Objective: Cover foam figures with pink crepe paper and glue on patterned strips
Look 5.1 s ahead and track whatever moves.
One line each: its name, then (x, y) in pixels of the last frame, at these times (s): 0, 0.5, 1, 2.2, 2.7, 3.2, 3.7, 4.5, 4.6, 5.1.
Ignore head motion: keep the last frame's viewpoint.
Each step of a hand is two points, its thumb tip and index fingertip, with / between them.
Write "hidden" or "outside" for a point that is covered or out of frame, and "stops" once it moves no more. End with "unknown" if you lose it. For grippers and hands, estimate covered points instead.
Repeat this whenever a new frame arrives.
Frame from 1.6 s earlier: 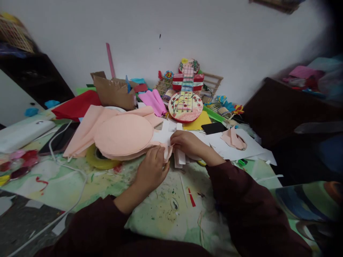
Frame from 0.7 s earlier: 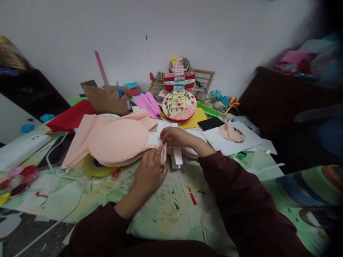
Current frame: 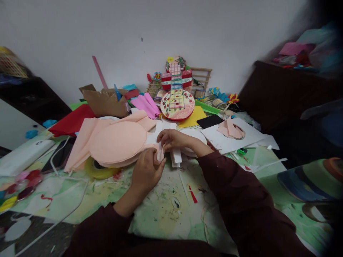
foam figure partly covered in pink crepe paper: (143, 142) (142, 142) (140, 143) (141, 142) (141, 144) (142, 144) (141, 145) (137, 144) (138, 139) outside
left hand: (163, 159)/(158, 151) (160, 165)/(159, 157) (155, 167)/(158, 158) (155, 153)/(162, 148) (152, 169)/(159, 158) (158, 174)/(162, 162) (153, 170)/(159, 163) (153, 161)/(159, 155) (151, 153)/(156, 145) outside
right hand: (163, 151)/(162, 149) (166, 152)/(154, 146) (164, 155)/(157, 154) (162, 145)/(162, 145) (167, 172)/(169, 169) (150, 175)/(156, 153) (152, 180)/(153, 153) (168, 166)/(157, 150) (176, 173)/(165, 152) (235, 130)/(232, 118)

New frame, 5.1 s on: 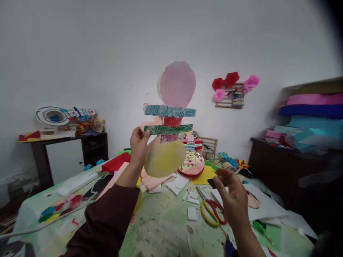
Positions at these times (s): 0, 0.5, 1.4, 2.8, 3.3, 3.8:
foam figure partly covered in pink crepe paper: (170, 123) (192, 174) (190, 183) (199, 189) (195, 191) (192, 192)
left hand: (150, 130)/(147, 128) (172, 158)/(170, 156) (175, 168)/(180, 164) (163, 156)/(172, 156) unknown
right hand: (215, 177)/(218, 172) (208, 178)/(203, 175) (201, 182)/(200, 184) (208, 188)/(202, 180) (206, 194)/(201, 185) (206, 188)/(202, 184)

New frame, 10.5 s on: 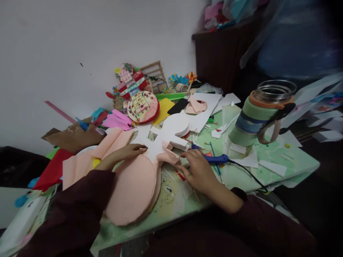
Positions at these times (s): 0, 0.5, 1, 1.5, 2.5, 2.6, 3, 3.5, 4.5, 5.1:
foam figure partly covered in pink crepe paper: (149, 163) (153, 164) (151, 164) (151, 164) (152, 164) (151, 164) (151, 163) (152, 163) (156, 164) (151, 166)
left hand: (146, 149)/(144, 147) (163, 164)/(162, 155) (163, 153)/(160, 156) (165, 152)/(161, 154) (163, 152)/(163, 147) (165, 151)/(167, 143) (165, 153)/(165, 154) (164, 154)/(167, 155) (172, 159)/(176, 156) (167, 156)/(170, 152)
right hand: (180, 166)/(180, 160) (175, 161)/(168, 150) (169, 159)/(167, 157) (175, 154)/(172, 151) (170, 161)/(166, 159) (169, 161)/(166, 159) (171, 161)/(168, 159) (173, 159)/(173, 163) (177, 159)/(178, 161) (179, 155)/(180, 160)

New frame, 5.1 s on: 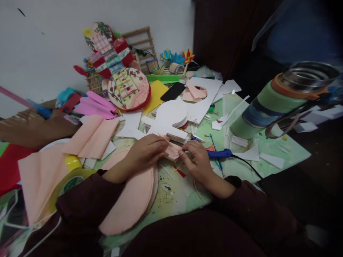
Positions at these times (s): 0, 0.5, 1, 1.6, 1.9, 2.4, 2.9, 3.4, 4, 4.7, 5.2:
blue hot glue gun: (213, 153) (213, 153) (213, 153) (213, 153) (203, 153) (204, 151) (215, 140) stops
left hand: (166, 152)/(169, 147) (171, 155)/(174, 150) (170, 154)/(170, 155) (172, 153)/(173, 151) (172, 152)/(173, 152) (159, 155)/(160, 145) (159, 153)/(161, 156) (164, 144)/(166, 145) (162, 140)/(161, 141) (161, 154)/(170, 149) (162, 158)/(167, 150)
right hand: (180, 151)/(180, 156) (176, 150)/(176, 154) (175, 156)/(176, 153) (180, 150)/(178, 153) (207, 150)/(210, 144) (212, 156)/(215, 153) (222, 146)/(226, 144) (174, 153)/(174, 136) (168, 141)/(170, 144) (172, 146)/(177, 141) (167, 148)/(160, 141)

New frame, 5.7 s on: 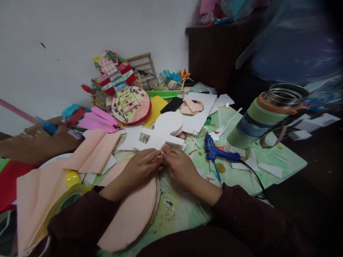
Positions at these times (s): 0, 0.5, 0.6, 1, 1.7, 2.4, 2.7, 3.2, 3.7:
right hand: (167, 163)/(159, 153) (173, 160)/(170, 149) (175, 161)/(172, 154) (174, 165)/(167, 155) (161, 162)/(161, 150) (163, 159)/(161, 149) (173, 147)/(169, 157) (179, 155)/(178, 159) (222, 161)/(219, 147)

